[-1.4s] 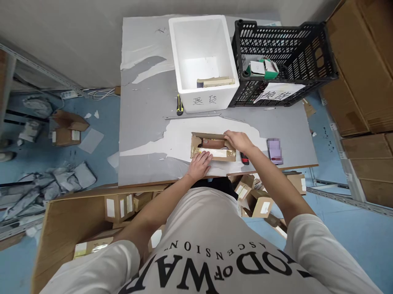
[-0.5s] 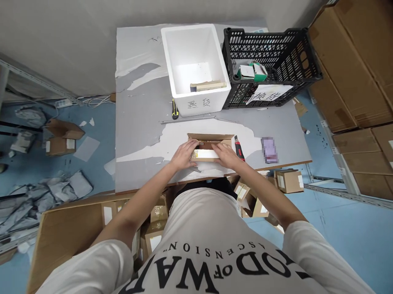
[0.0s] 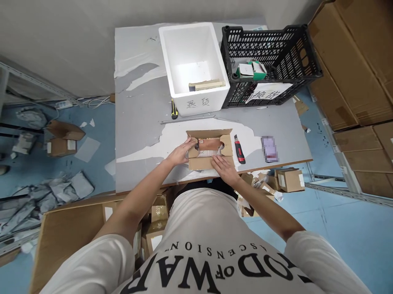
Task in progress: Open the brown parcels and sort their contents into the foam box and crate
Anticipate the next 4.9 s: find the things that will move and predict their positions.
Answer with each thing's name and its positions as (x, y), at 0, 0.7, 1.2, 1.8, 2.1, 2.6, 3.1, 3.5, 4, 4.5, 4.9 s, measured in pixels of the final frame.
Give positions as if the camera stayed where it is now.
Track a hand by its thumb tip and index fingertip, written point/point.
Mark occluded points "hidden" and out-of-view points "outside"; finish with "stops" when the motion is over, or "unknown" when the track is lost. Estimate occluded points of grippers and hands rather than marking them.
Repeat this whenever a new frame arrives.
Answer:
small brown cardboard box with open flaps: (209, 149) (209, 147) (210, 146) (209, 149) (210, 149) (210, 148) (210, 147) (211, 154) (188, 144) stops
white translucent foam wrapping sheet: (209, 153) (209, 153) (209, 153) (209, 153) (209, 153) (205, 140) (211, 140) (198, 138) (210, 145) (215, 143) (224, 146)
peach-colored illustrated booklet: (209, 145) (209, 145) (209, 145) (209, 145) (209, 145) (207, 144) (205, 142) (204, 142) (213, 148) (219, 153) (223, 155)
left hand: (192, 159)/(196, 143) (188, 158)/(200, 155) (196, 158)/(192, 148) (202, 164)/(188, 141) (201, 164)/(187, 141) (200, 163)/(187, 141) (203, 161)/(188, 140) (203, 160)/(187, 139) (205, 147)/(185, 121) (214, 155)/(211, 139) (213, 155)/(213, 142)
right hand: (219, 167)/(210, 161) (224, 154)/(219, 153) (225, 156)/(229, 148) (226, 156)/(228, 141) (206, 156)/(198, 156) (198, 150)/(195, 151) (202, 147)/(201, 150) (211, 135)/(207, 132) (220, 134)/(219, 123) (243, 123)/(236, 115) (226, 152)/(228, 139)

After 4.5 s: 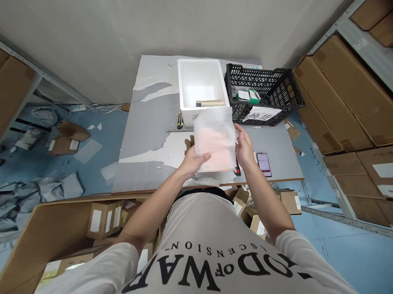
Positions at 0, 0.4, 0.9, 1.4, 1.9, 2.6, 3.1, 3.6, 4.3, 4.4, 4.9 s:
white translucent foam wrapping sheet: (215, 140) (222, 144) (217, 140) (207, 145) (183, 141) stops
peach-colored illustrated booklet: (217, 152) (219, 155) (217, 158) (245, 150) (236, 143) (220, 146) (225, 137) (230, 144) (227, 138) (227, 140) (230, 143)
left hand: (212, 156)/(212, 145) (212, 156)/(213, 148) (206, 148)/(206, 147) (197, 150)/(191, 137) (237, 164)/(232, 146) (211, 149)/(215, 147) (214, 154)/(213, 149) (214, 157)/(213, 150) (216, 156)/(212, 155) (217, 158)/(212, 157) (224, 164)/(221, 161)
right hand: (238, 133)/(233, 127) (223, 157)/(225, 146) (221, 157)/(224, 152) (251, 154)/(251, 153) (235, 156)/(235, 150) (233, 154)/(228, 150) (236, 147)/(233, 144) (241, 133)/(237, 122) (236, 121)/(235, 115) (236, 120)/(235, 119) (237, 120)/(232, 121)

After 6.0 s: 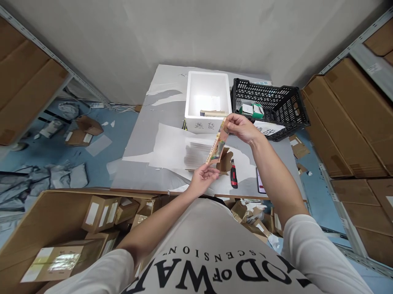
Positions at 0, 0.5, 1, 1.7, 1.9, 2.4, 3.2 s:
white translucent foam wrapping sheet: (180, 149) (180, 149) (180, 149) (183, 149) (183, 148) (198, 147) (243, 170)
peach-colored illustrated booklet: (219, 142) (218, 147) (211, 144) (215, 109) (213, 111) (213, 107) (213, 107)
left hand: (218, 175)/(217, 164) (207, 164)/(207, 161) (204, 160)/(203, 159) (171, 166)/(160, 166) (176, 160)/(172, 159) (185, 160)/(186, 158) (239, 187)/(242, 177)
right hand: (226, 125)/(225, 125) (220, 128)/(218, 126) (219, 159)/(215, 155) (221, 108)/(221, 108) (222, 110)/(222, 110) (224, 117)/(224, 118) (251, 177)/(251, 172)

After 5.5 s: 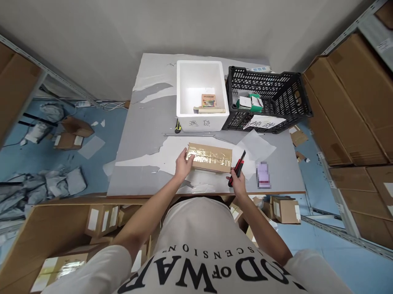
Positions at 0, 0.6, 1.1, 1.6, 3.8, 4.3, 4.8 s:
red and black utility knife: (237, 168) (203, 155) (208, 152) (205, 149) (200, 154) (208, 155) (235, 159)
right hand: (233, 170)/(231, 168) (213, 159)/(203, 151) (217, 156)/(205, 150) (213, 153)/(205, 145) (206, 157)/(199, 151) (215, 157)/(205, 153) (244, 162)/(233, 157)

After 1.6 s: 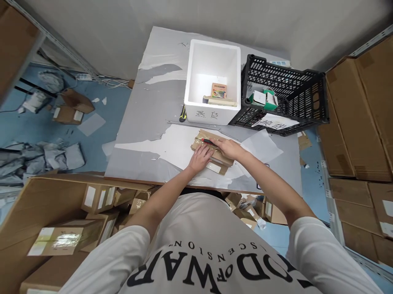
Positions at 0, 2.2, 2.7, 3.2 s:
red and black utility knife: (209, 143) (204, 147) (212, 149) (239, 157)
right hand: (218, 148)/(210, 139) (210, 151)/(202, 144) (219, 152)/(209, 147) (249, 162)/(238, 155)

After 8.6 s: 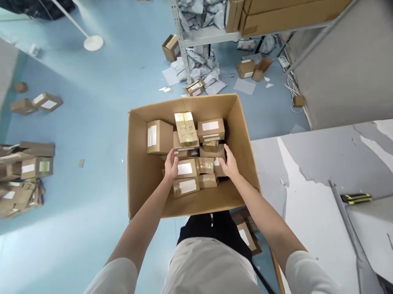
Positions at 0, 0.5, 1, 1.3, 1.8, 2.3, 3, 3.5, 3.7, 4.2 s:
taped brown parcel with handwritten numbers: (185, 128) (185, 128) (186, 130) (198, 138) (292, 199) outside outside (350, 293) (350, 293) outside
right hand: (220, 159)/(225, 144) (199, 129)/(200, 126) (197, 132)/(197, 127) (212, 148)/(213, 137) (308, 236)/(304, 207) outside outside outside outside outside

